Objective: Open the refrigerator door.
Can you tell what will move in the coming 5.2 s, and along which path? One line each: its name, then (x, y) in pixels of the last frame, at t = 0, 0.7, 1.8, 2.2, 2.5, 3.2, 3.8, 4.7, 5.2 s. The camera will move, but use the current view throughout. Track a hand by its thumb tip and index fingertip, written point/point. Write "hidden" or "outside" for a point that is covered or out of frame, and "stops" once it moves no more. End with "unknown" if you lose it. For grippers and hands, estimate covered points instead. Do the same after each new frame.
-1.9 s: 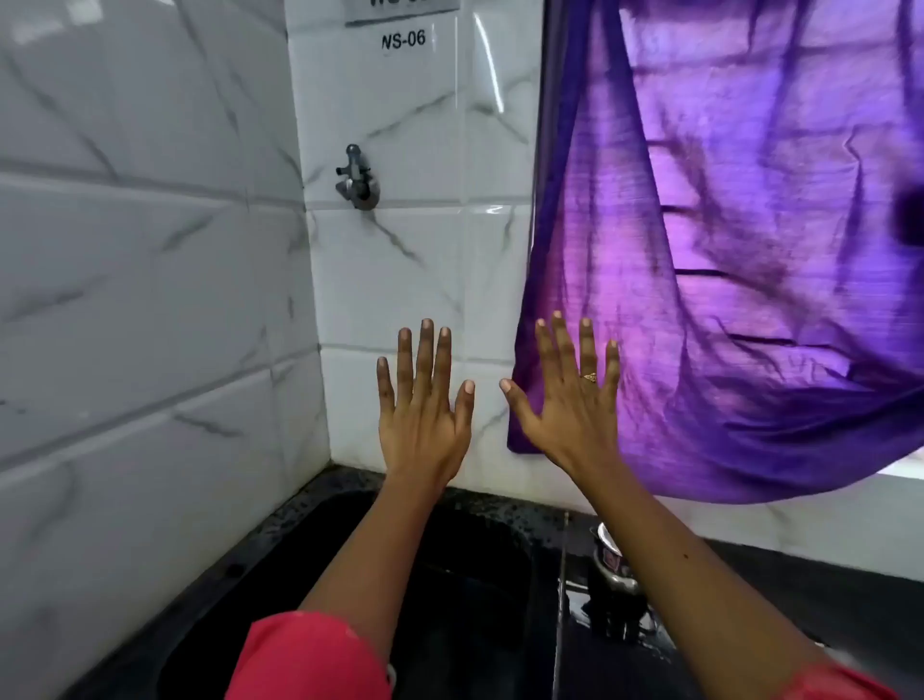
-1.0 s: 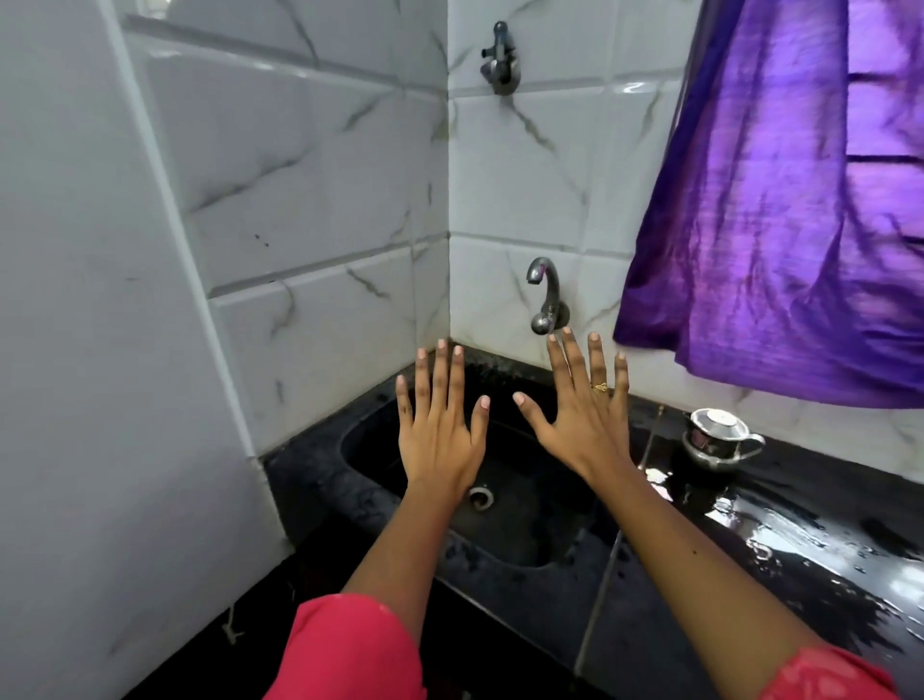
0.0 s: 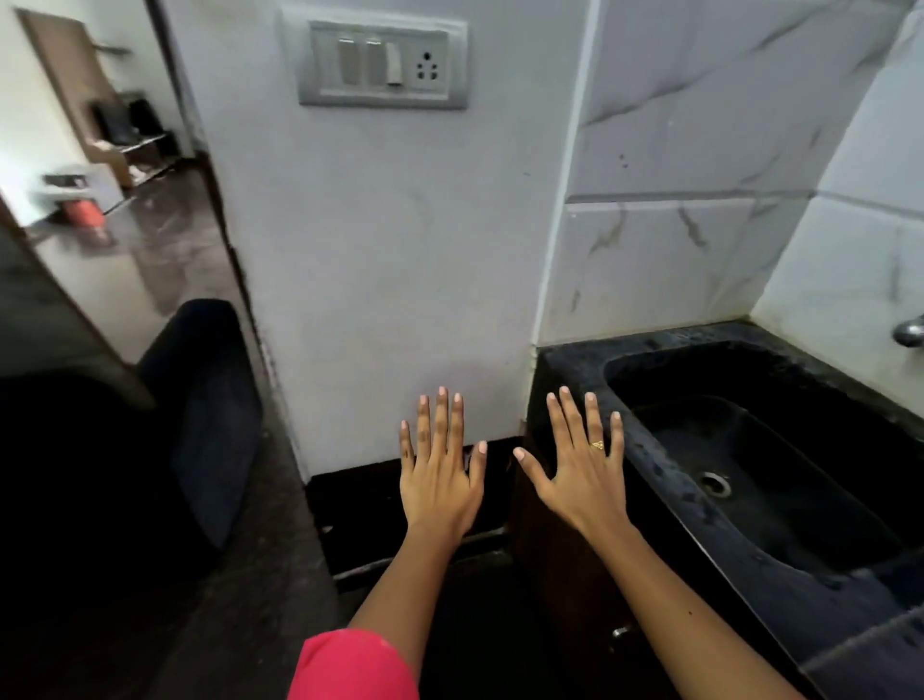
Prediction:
left hand: (480, 441)/(449, 393) (338, 575)/(275, 532) unknown
right hand: (520, 448)/(554, 394) (374, 550)/(384, 464) outside unknown

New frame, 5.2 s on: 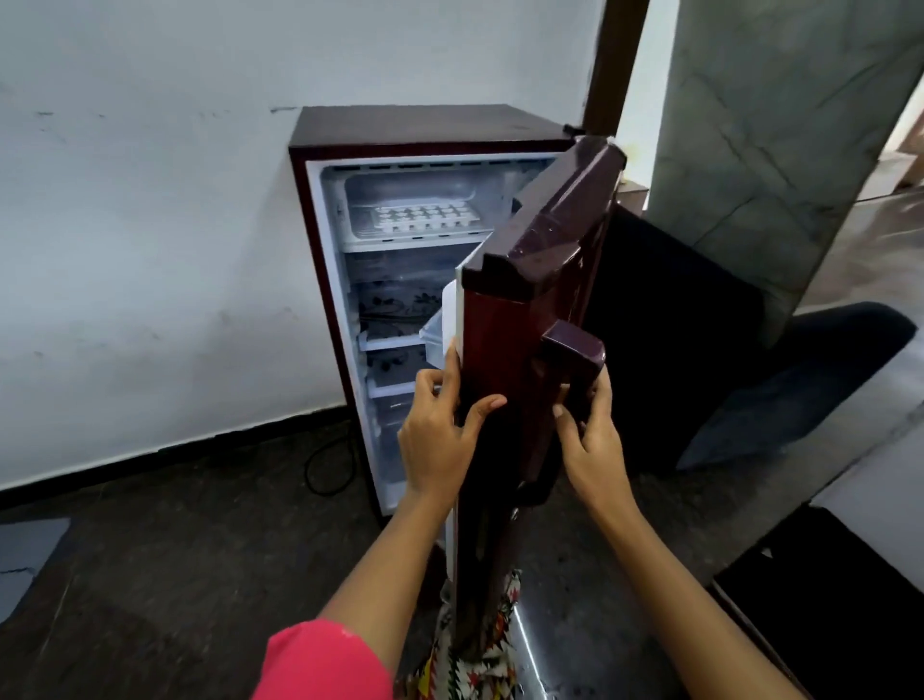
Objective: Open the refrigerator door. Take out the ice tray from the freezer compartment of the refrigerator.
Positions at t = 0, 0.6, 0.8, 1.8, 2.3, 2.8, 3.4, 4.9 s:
maroon refrigerator door: (534, 397) (608, 416) (627, 421) (647, 393) (660, 398) stops
left hand: (500, 391)/(449, 341) (625, 425)/(615, 360) (653, 426)/(625, 359) (766, 434)/(765, 361) (669, 418)/(654, 356) (499, 372)/(482, 327) (425, 329)/(404, 294) (406, 225)/(365, 213)
right hand: (554, 404)/(595, 352) (669, 463)/(754, 414) (702, 461)/(800, 415) (792, 435)/(923, 402) (719, 427)/(769, 373) (523, 388)/(543, 353) (437, 331)/(456, 303) (441, 222)/(474, 202)

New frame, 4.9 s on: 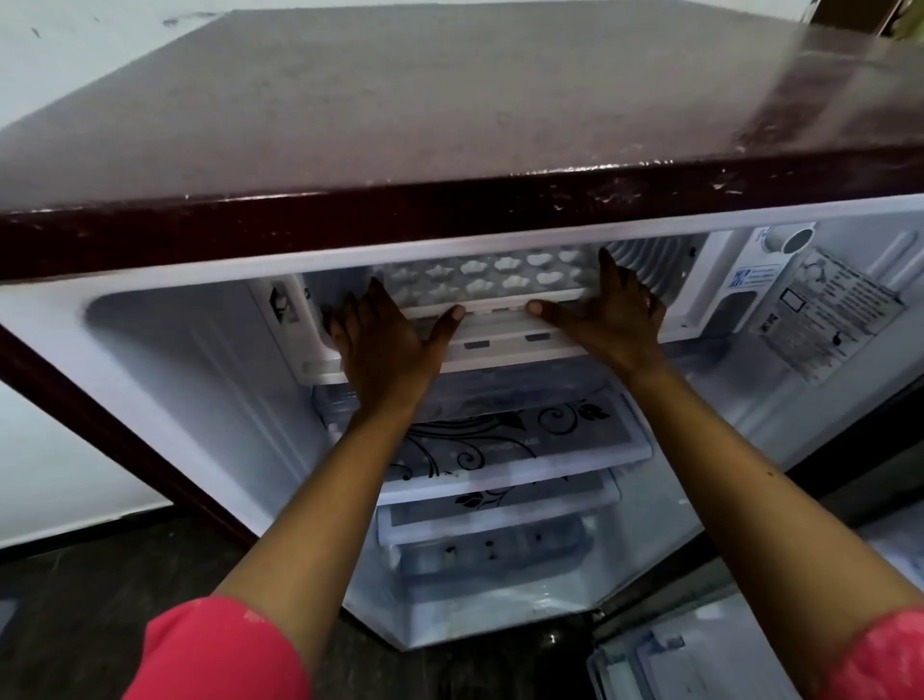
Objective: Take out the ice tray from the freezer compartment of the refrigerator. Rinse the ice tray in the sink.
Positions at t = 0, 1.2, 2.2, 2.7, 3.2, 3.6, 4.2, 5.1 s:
white ice tray: (488, 277) (663, 640) hidden hidden hidden hidden hidden hidden
left hand: (454, 305)/(364, 271) outside/(349, 509) unknown
right hand: (534, 297)/(606, 241) outside unknown

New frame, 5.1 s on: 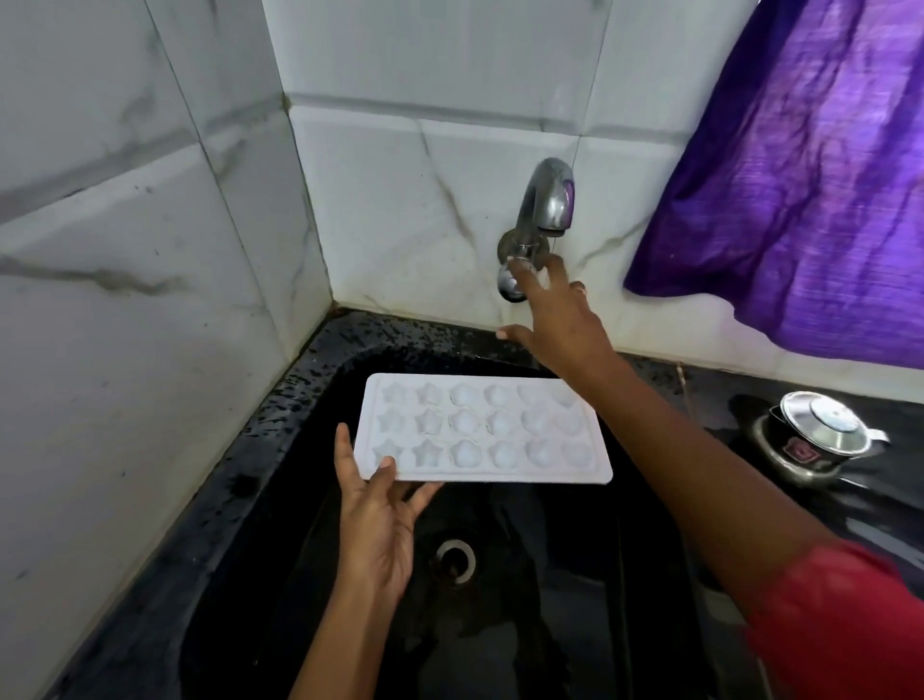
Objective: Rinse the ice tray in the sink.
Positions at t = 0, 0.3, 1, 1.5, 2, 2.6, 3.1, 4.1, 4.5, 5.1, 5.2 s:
white ice tray: (484, 429) (486, 419) (503, 419) (479, 423) (483, 449) (516, 438) (455, 431) (482, 456) (493, 466) (558, 446) (565, 441)
left hand: (391, 454)/(345, 415) (395, 441)/(357, 404) (423, 437)/(401, 408) (383, 438)/(376, 415) (387, 437)/(392, 428) (436, 433)/(453, 425) (360, 430)/(392, 431) unknown
right hand: (503, 331)/(513, 258) (543, 310)/(506, 269) (477, 405)/(504, 367) (485, 422)/(510, 381) (494, 429)/(485, 423) (423, 421)/(432, 384) (526, 398)/(541, 363) unknown

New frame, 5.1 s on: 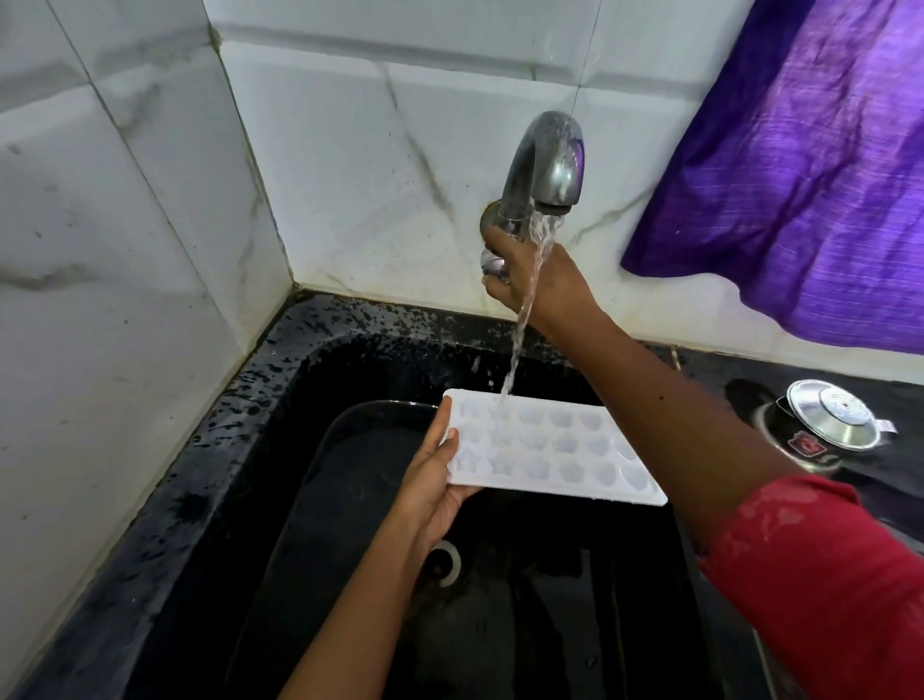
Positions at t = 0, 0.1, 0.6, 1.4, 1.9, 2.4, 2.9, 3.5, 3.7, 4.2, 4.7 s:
white ice tray: (550, 446) (558, 441) (571, 427) (465, 381) (423, 391) (492, 397) (554, 389) (550, 382) (535, 381) (458, 371) (442, 390)
left hand: (461, 433)/(456, 401) (472, 424)/(466, 391) (482, 420)/(478, 387) (366, 377)/(384, 357) (317, 386)/(337, 372) (388, 383)/(404, 369) (460, 375)/(472, 362) (457, 371)/(474, 358) (439, 370)/(458, 358) (355, 372)/(372, 356) (333, 383)/(354, 368)
right hand: (489, 273)/(491, 236) (489, 274)/(494, 245) (614, 396)/(629, 365) (554, 358)/(561, 337) (528, 377)/(524, 345) (500, 295)/(497, 228) (503, 274)/(494, 223) (515, 268)/(493, 251) (514, 267)/(493, 246) stops

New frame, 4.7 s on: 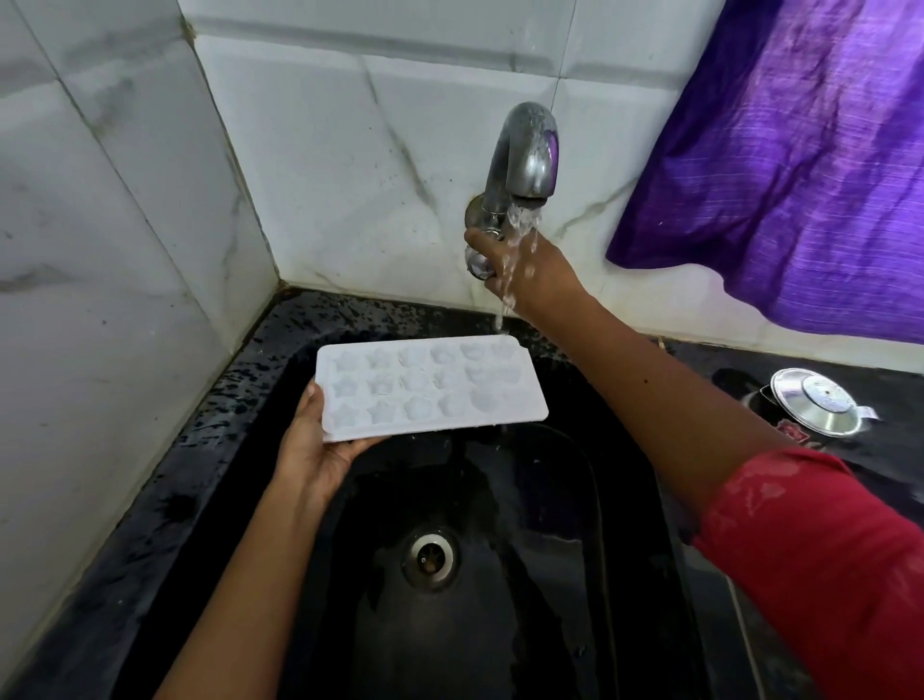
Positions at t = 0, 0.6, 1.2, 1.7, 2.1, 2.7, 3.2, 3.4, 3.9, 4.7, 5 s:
white ice tray: (430, 385) (511, 399) (468, 406) (465, 422) (461, 431) (461, 431) (464, 430) (466, 430) stops
left hand: (320, 380)/(340, 365) (405, 385)/(420, 368) (349, 390)/(360, 365) (346, 407)/(359, 379) (337, 409)/(350, 384) (332, 412)/(344, 386) (334, 411)/(345, 385) (334, 409)/(347, 383) (336, 406)/(350, 379) stops
right hand: (492, 260)/(484, 236) (486, 267)/(474, 234) (565, 321)/(535, 282) (574, 399)/(551, 377) (567, 402)/(539, 388) (561, 398)/(542, 386) (564, 394)/(549, 390) (567, 395)/(545, 386) (554, 402)/(505, 373) (553, 404)/(508, 385) (542, 400)/(498, 369)

